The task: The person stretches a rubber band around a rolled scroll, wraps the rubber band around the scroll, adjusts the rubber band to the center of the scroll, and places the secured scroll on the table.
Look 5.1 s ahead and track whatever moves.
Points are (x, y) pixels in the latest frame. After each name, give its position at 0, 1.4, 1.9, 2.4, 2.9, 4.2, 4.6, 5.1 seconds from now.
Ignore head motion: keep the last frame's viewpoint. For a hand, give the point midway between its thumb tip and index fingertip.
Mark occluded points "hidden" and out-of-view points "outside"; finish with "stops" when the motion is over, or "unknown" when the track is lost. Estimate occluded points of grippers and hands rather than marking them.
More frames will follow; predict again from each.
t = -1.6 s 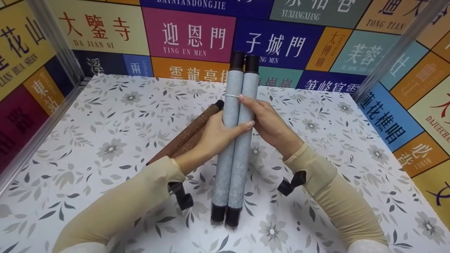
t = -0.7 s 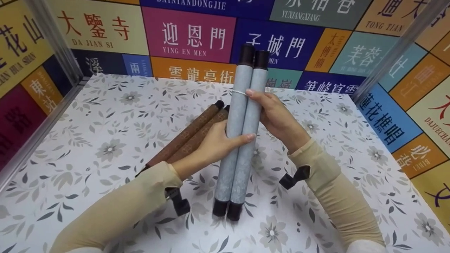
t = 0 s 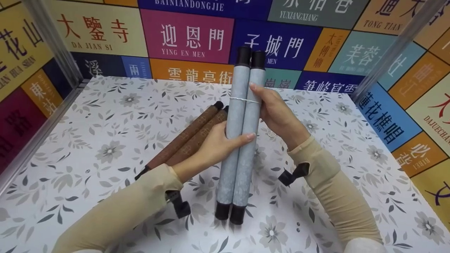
light blue rolled scroll: (240, 134) (245, 119) (240, 117) (242, 119) (241, 122) (242, 128) (242, 132) (245, 141)
white rubber band: (245, 100) (246, 93) (242, 93) (239, 100) (242, 109) (239, 113) (243, 115) (246, 121)
left hand: (253, 128) (252, 145) (249, 142) (251, 145) (249, 144) (252, 147) (252, 148) (250, 153)
right hand: (249, 87) (248, 84) (243, 101) (243, 94) (240, 113) (246, 107) (251, 100) (256, 108)

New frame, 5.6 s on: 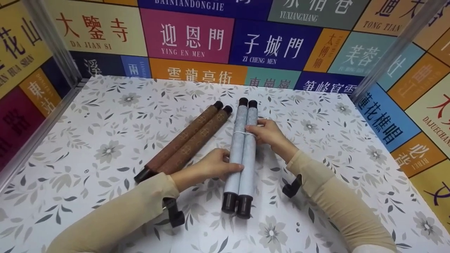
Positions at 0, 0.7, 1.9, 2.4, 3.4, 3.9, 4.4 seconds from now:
light blue rolled scroll: (243, 151) (230, 147) (220, 139) stops
white rubber band: (245, 133) (234, 130) (227, 125) stops
left hand: (244, 161) (227, 151) (220, 152) (221, 150) (244, 152) (243, 154) (245, 164)
right hand: (252, 122) (243, 122) (242, 110) (274, 121) (274, 136) unknown

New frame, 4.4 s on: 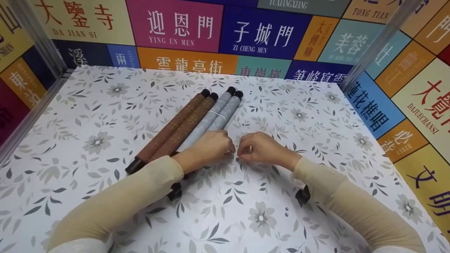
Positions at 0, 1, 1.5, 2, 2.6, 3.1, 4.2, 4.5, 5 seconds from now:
white rubber band: (236, 155) (238, 156) (240, 145) (237, 139) (239, 148) (240, 159) (239, 152) stops
left hand: (235, 152) (239, 152) (240, 166) (242, 167) (236, 157) (237, 153) (190, 119) (189, 122) (189, 123)
right hand: (244, 153) (245, 154) (243, 143) (238, 134) (244, 148) (239, 154) stops

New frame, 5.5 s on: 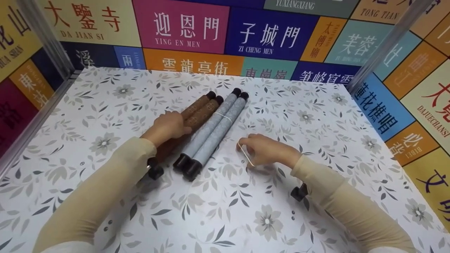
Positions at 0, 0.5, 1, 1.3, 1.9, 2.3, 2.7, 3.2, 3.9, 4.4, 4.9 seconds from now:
brown rolled scroll: (181, 129) (180, 128) (179, 126) (180, 124) (179, 125) (181, 123) (184, 124) (186, 121) (192, 124) (198, 122) (203, 124)
white rubber band: (246, 155) (246, 155) (247, 154) (247, 154) (248, 153) (249, 150) (252, 141) (262, 123) (269, 111) (271, 103) (271, 100)
left hand: (190, 126) (189, 126) (186, 120) (187, 122) (185, 121) (188, 122) (194, 124) (198, 120) (202, 122) (209, 121) (211, 122)
right hand: (248, 155) (248, 156) (248, 156) (248, 155) (249, 154) (248, 150) (251, 141) (258, 122) (265, 109) (266, 102) (265, 100)

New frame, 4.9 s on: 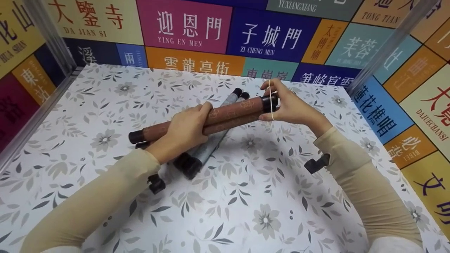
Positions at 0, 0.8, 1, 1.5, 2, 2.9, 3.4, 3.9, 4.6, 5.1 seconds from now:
brown rolled scroll: (204, 122) (205, 122) (204, 123) (201, 120) (202, 114) (202, 117) (200, 115) (200, 117) (196, 121) (196, 130)
white rubber band: (271, 100) (271, 101) (272, 100) (284, 103) (274, 120) (271, 122) (282, 107) (287, 101) (266, 107) (258, 112)
left hand: (212, 121) (214, 122) (214, 121) (213, 118) (213, 113) (216, 107) (224, 108) (232, 107) (239, 106) (245, 113)
right hand: (265, 100) (265, 102) (266, 101) (276, 103) (268, 120) (266, 122) (273, 107) (276, 101) (259, 109) (252, 114)

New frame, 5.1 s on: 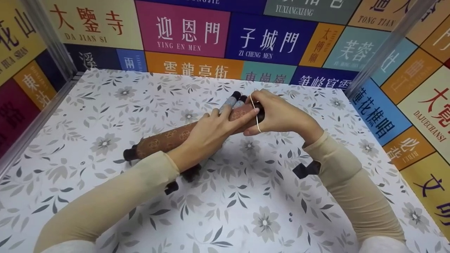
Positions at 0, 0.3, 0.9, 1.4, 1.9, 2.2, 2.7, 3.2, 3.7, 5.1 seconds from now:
brown rolled scroll: (195, 134) (195, 133) (197, 135) (200, 132) (202, 131) (196, 130) (197, 126) (196, 128) (195, 128) (176, 116)
white rubber band: (256, 115) (253, 115) (252, 109) (253, 114) (254, 116) (248, 111) (246, 100) (242, 110) (246, 102) (239, 138)
left hand: (243, 116) (242, 118) (244, 112) (242, 111) (241, 112) (230, 107) (226, 102) (234, 103) (230, 100) (231, 124)
right hand: (250, 117) (249, 119) (248, 106) (245, 117) unknown

